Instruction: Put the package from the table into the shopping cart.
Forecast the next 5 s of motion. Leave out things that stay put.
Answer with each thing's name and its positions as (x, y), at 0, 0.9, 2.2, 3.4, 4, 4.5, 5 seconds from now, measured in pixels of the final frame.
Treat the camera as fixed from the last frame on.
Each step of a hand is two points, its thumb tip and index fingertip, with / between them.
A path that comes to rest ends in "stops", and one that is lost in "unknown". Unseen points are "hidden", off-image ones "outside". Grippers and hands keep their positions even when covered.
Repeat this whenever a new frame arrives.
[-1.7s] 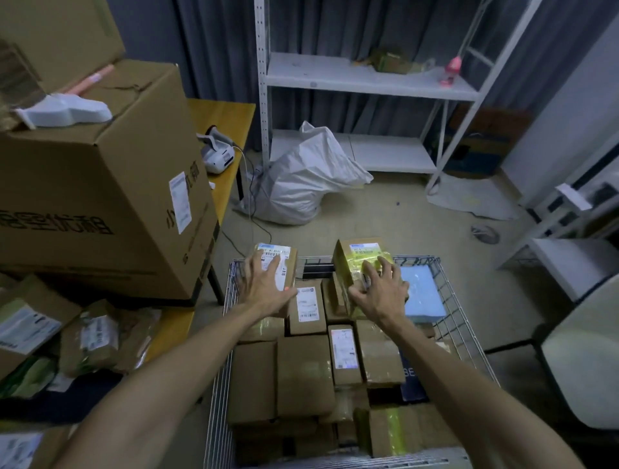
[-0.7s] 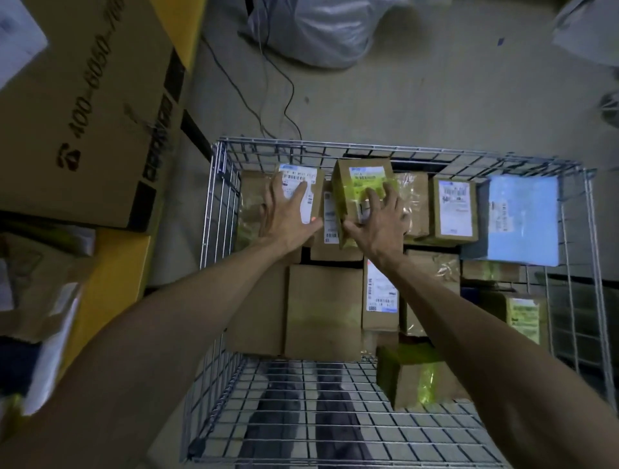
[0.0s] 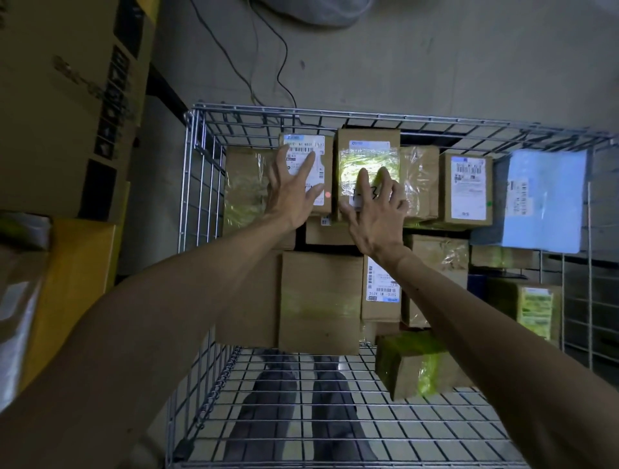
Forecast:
small brown box with white label and red dot: (306, 174) (279, 173) (253, 170) (270, 172) (267, 165) (281, 173) (278, 179)
left hand: (318, 185)/(308, 154) (293, 200)/(296, 161) (271, 202)/(241, 158) (271, 215)/(292, 167) (292, 208)/(287, 153) (288, 221)/(296, 169) (256, 256)/(258, 202)
right hand: (345, 199)/(368, 170) (364, 227)/(381, 192) (311, 213)/(313, 181) (332, 204)/(341, 171) (334, 203)/(343, 170) (333, 205)/(343, 171) (358, 245)/(376, 192)

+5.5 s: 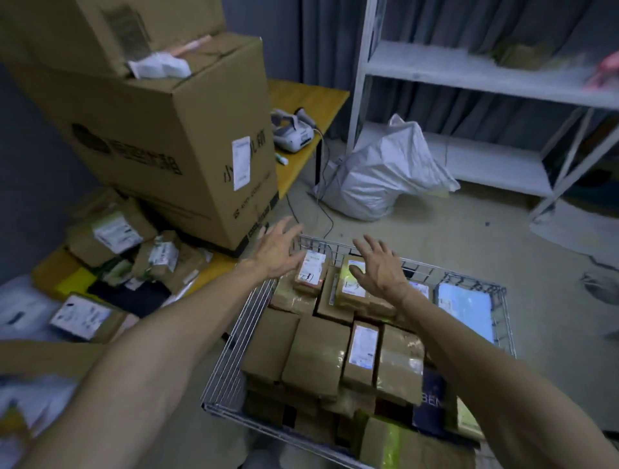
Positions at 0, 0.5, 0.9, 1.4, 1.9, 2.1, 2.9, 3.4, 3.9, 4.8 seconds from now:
long narrow cardboard box: (44, 360) (44, 360) (44, 360) (44, 360) (44, 360) (44, 360) (16, 385) (4, 390) (11, 392) (19, 345)
left hand: (307, 249)/(302, 224) (210, 255)/(186, 222) outside outside outside outside outside outside outside outside
right hand: (350, 264)/(356, 237) (285, 241)/(286, 193) (78, 292)/(72, 231) outside outside outside (21, 398)/(10, 375) outside/(0, 373) outside/(5, 384) (14, 377)/(22, 340)

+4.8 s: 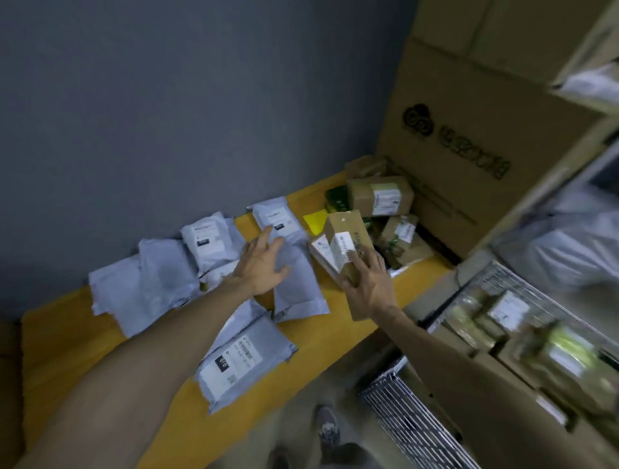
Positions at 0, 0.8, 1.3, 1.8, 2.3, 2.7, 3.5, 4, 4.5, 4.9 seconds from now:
long narrow cardboard box: (350, 259) outside outside outside outside outside outside outside outside outside
left hand: (290, 264)/(281, 238) (556, 379)/(552, 333) outside outside outside outside/(595, 452) outside outside outside outside
right hand: (343, 280)/(349, 256) outside outside outside outside outside outside outside outside outside

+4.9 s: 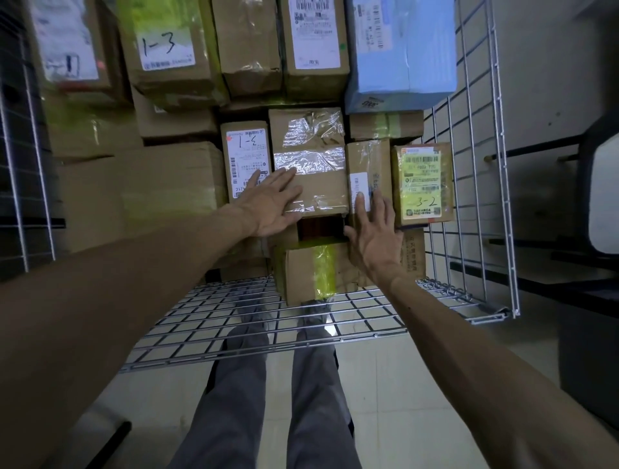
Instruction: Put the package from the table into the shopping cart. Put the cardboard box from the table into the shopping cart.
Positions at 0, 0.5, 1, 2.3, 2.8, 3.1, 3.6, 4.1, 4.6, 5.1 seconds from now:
long narrow cardboard box: (370, 189) (369, 209) stops
left hand: (300, 212)/(301, 183) (282, 205)/(277, 161) (123, 143)/(108, 52) unknown
right hand: (347, 225)/(363, 192) (365, 245)/(373, 224) (273, 152)/(325, 99) unknown

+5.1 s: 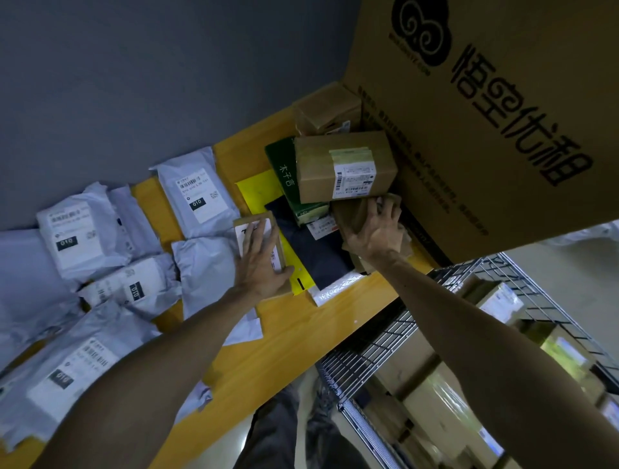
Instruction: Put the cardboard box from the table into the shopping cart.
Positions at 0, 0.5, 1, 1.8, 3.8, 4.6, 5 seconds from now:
flat brown box with handwritten white label: (262, 255) (262, 267) (273, 300) (392, 391) hidden hidden (369, 408)
small box with green-patterned tape: (377, 224) (393, 248) (454, 313) outside outside (419, 466) (410, 457)
left hand: (292, 266)/(273, 224) (292, 274)/(277, 235) (315, 324)/(295, 271) (460, 464)/(450, 390) unknown
right hand: (344, 226)/(373, 199) (372, 264)/(392, 232) (428, 344)/(447, 301) outside outside unknown

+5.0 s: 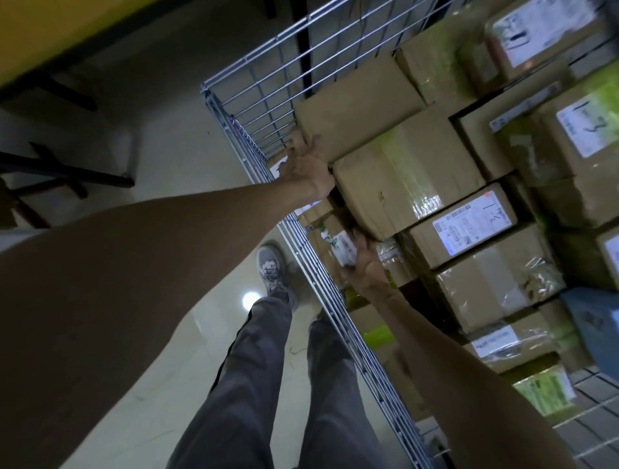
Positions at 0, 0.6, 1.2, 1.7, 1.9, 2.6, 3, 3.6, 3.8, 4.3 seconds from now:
left hand: (319, 176)/(315, 141) (325, 177)/(327, 139) outside unknown
right hand: (340, 265)/(355, 236) (373, 264)/(372, 261) (411, 170)/(430, 94) unknown

